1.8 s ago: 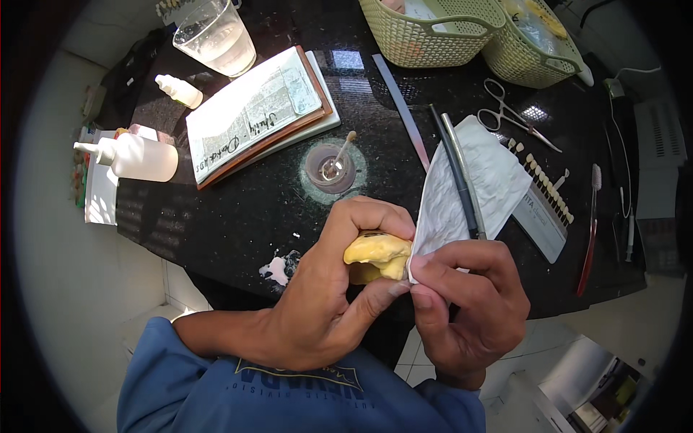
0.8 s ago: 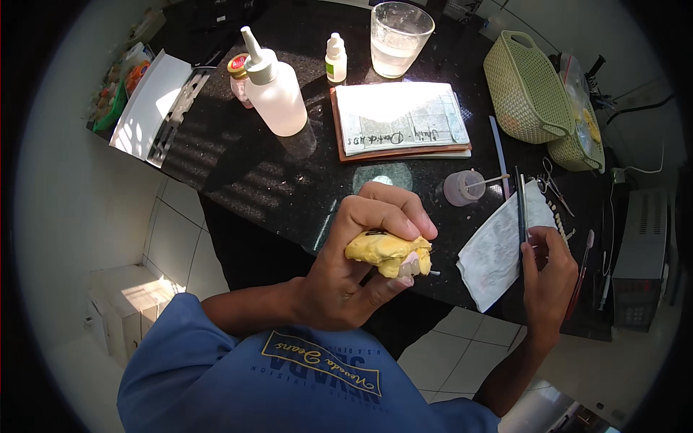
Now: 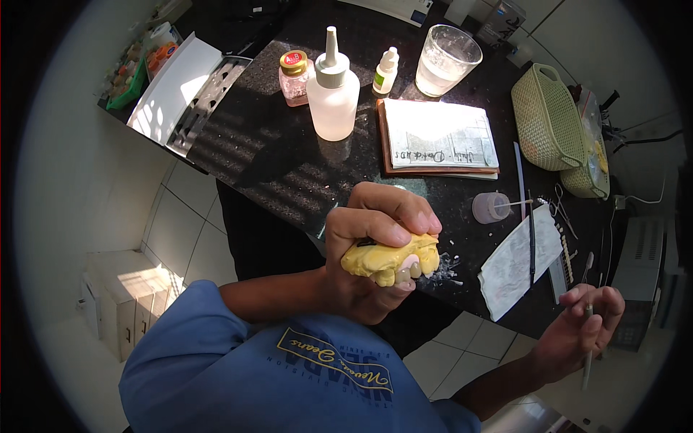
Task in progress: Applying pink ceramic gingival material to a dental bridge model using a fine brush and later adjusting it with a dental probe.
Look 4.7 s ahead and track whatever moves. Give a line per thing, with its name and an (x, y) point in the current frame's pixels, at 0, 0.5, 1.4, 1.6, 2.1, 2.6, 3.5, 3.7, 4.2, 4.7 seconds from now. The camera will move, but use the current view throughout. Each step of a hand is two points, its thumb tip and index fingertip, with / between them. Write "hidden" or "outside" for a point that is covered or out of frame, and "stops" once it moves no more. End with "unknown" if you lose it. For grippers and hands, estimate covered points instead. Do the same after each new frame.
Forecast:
yellow plaster dental cast: (389, 259) (383, 283) (396, 302) (399, 305) (400, 309) (402, 313) (401, 313) (402, 313) (400, 313) (386, 309)
small ceramic dental bridge: (408, 270) (401, 299) (414, 330) (414, 333) (415, 337) (417, 341) (416, 342) (416, 343) (413, 341) (405, 328)
silver metal dental carving tool: (588, 344) (513, 362) (497, 392) (497, 393) (498, 395) (501, 396) (504, 396) (505, 396) (502, 395) (541, 337)
left hand: (417, 282)/(396, 234) (403, 318)/(397, 256) (412, 340)/(424, 286) (413, 341)/(430, 294) unknown
right hand: (603, 308)/(605, 292) (462, 332)/(491, 322) (435, 372)/(463, 346) (436, 372)/(462, 349) (437, 375)/(459, 355) (438, 377)/(462, 354) (440, 377)/(464, 355) (440, 376)/(464, 353) (438, 372)/(462, 352) (535, 358)/(528, 304)

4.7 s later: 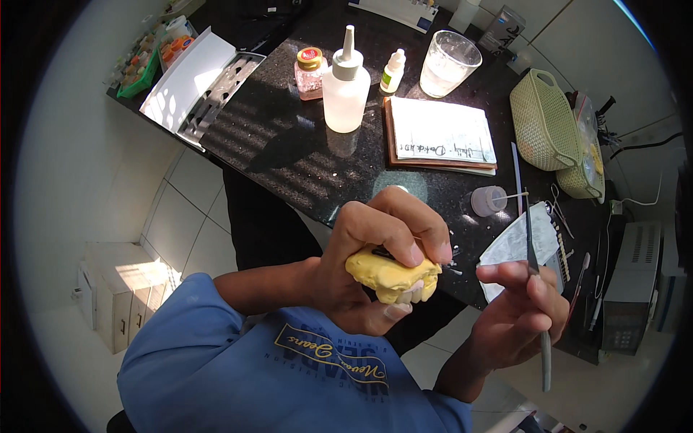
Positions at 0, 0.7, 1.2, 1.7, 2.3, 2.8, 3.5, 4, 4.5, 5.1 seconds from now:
yellow plaster dental cast: (392, 274) (454, 215) (457, 221) (451, 203) (449, 204) (449, 219) (446, 233) stops
small ceramic dental bridge: (410, 293) (455, 222) (471, 240) (470, 217) (471, 226) (469, 241) (465, 255) stops
silver metal dental carving tool: (540, 303) (522, 256) (536, 228) (596, 278) (525, 236) (517, 211) stops
left hand: (420, 310)/(409, 250) (385, 205)/(437, 180) (445, 216)/(461, 199) (442, 199)/(444, 170) (438, 215)/(428, 165) (441, 229)/(433, 182) (438, 243)/(432, 191) stops
right hand: (535, 330)/(526, 278) (483, 222)/(493, 195) (495, 196)/(499, 165) (594, 264)/(579, 247) (517, 263)/(533, 238) (512, 253)/(511, 248) (465, 264)/(479, 245) (468, 264)/(481, 244) stops

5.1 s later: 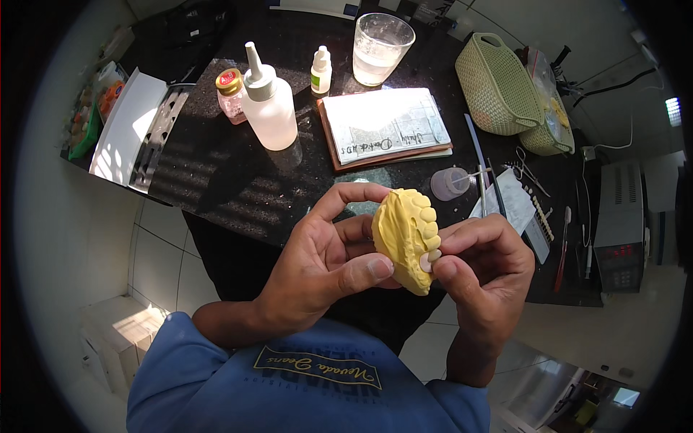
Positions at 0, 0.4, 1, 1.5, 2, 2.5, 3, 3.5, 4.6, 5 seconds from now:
yellow plaster dental cast: (406, 240) (403, 240) (404, 241) (404, 243) (404, 242) (404, 242) (406, 242) (411, 248) (327, 203) (323, 207)
small ceramic dental bridge: (430, 260) (427, 258) (429, 262) (429, 262) (430, 262) (431, 261) (433, 261) (438, 269) (492, 270) (490, 270)
right hand: (436, 266)/(449, 241) (434, 263)/(445, 237) (436, 266)/(449, 241) (436, 267)/(448, 245) (437, 266)/(448, 245) (437, 263)/(449, 245) (441, 261)/(452, 244) (445, 271)/(457, 252) (497, 282)/(506, 264) (477, 279)/(505, 269)

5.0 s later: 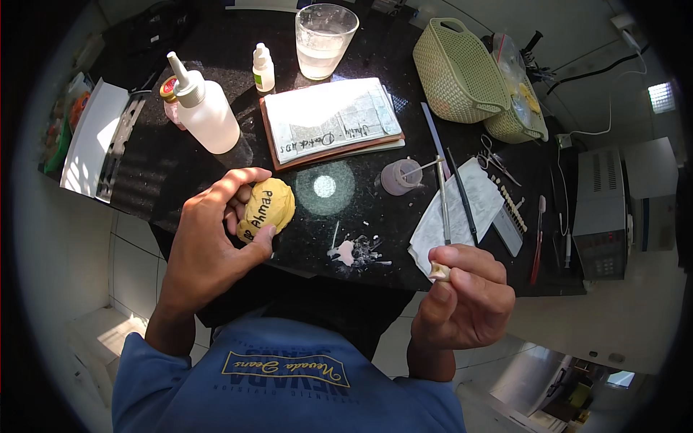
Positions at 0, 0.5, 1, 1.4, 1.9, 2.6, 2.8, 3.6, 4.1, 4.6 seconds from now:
small ceramic dental bridge: (440, 272) (412, 246) (375, 238) (367, 234) (348, 247) (307, 274) (305, 277) (300, 286) (300, 282) (307, 280)
black fine brush: (465, 198) (465, 198) (465, 198) (465, 198) (461, 193) (535, 201) (500, 263) (403, 301) (419, 298) outside
left hand: (268, 233)/(263, 181) (267, 219)/(252, 166) (366, 267)/(350, 222) (359, 257)/(351, 226) (329, 253)/(333, 237) (291, 276)/(315, 273) (293, 281)/(312, 277) (291, 295)/(302, 285) (291, 293)/(302, 283) (299, 289)/(307, 286)
right hand: (426, 282)/(457, 271) (423, 248)/(427, 236) (392, 237)/(381, 230) (381, 234)/(376, 227) (466, 215)/(472, 207) (523, 204)/(527, 203) (503, 254)/(511, 232) (382, 293)/(395, 283) (397, 298)/(413, 285) outside

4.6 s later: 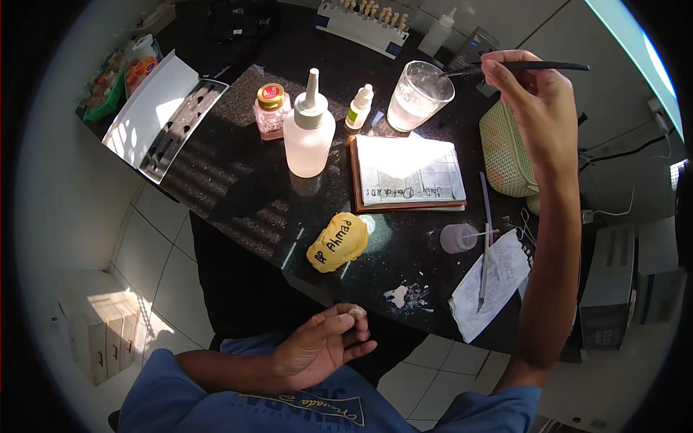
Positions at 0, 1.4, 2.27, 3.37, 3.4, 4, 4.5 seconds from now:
black fine brush: (522, 66) (446, 340) (444, 337) (400, 338) stops
right hand: (491, 62)/(489, 62) (426, 334)/(436, 324) (424, 335)/(434, 326) (382, 348)/(399, 337) (381, 349)/(398, 338) (384, 348)/(397, 336) (376, 353)/(392, 340)

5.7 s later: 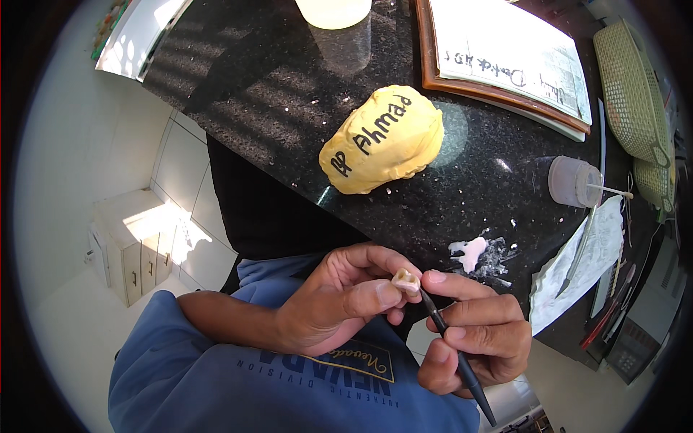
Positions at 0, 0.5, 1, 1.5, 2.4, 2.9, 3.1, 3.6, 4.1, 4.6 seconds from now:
small ceramic dental bridge: (406, 281) (407, 280) (405, 285) (405, 290) (488, 297) (533, 318) (533, 328) (542, 318) (560, 305) (578, 316)
black fine brush: (455, 351) (454, 351) (479, 351) (481, 352) (614, 246) (612, 252) stops
left hand: (388, 292)/(409, 272) (388, 292)/(409, 273) (390, 291)/(409, 277) (390, 299)/(403, 279) (474, 310)/(470, 300) (501, 340)/(526, 309) (502, 349)/(525, 322) (518, 340)/(544, 307) (541, 320)/(549, 298) (492, 333)/(519, 307)
right hand: (430, 346)/(459, 326) (433, 347)/(459, 328) (452, 356)/(474, 325) (451, 336)/(466, 322) (594, 279)/(614, 261) (516, 357)/(557, 307) (512, 356)/(551, 310) (525, 335)/(561, 295) (554, 327)/(568, 287) (575, 332)/(586, 301)

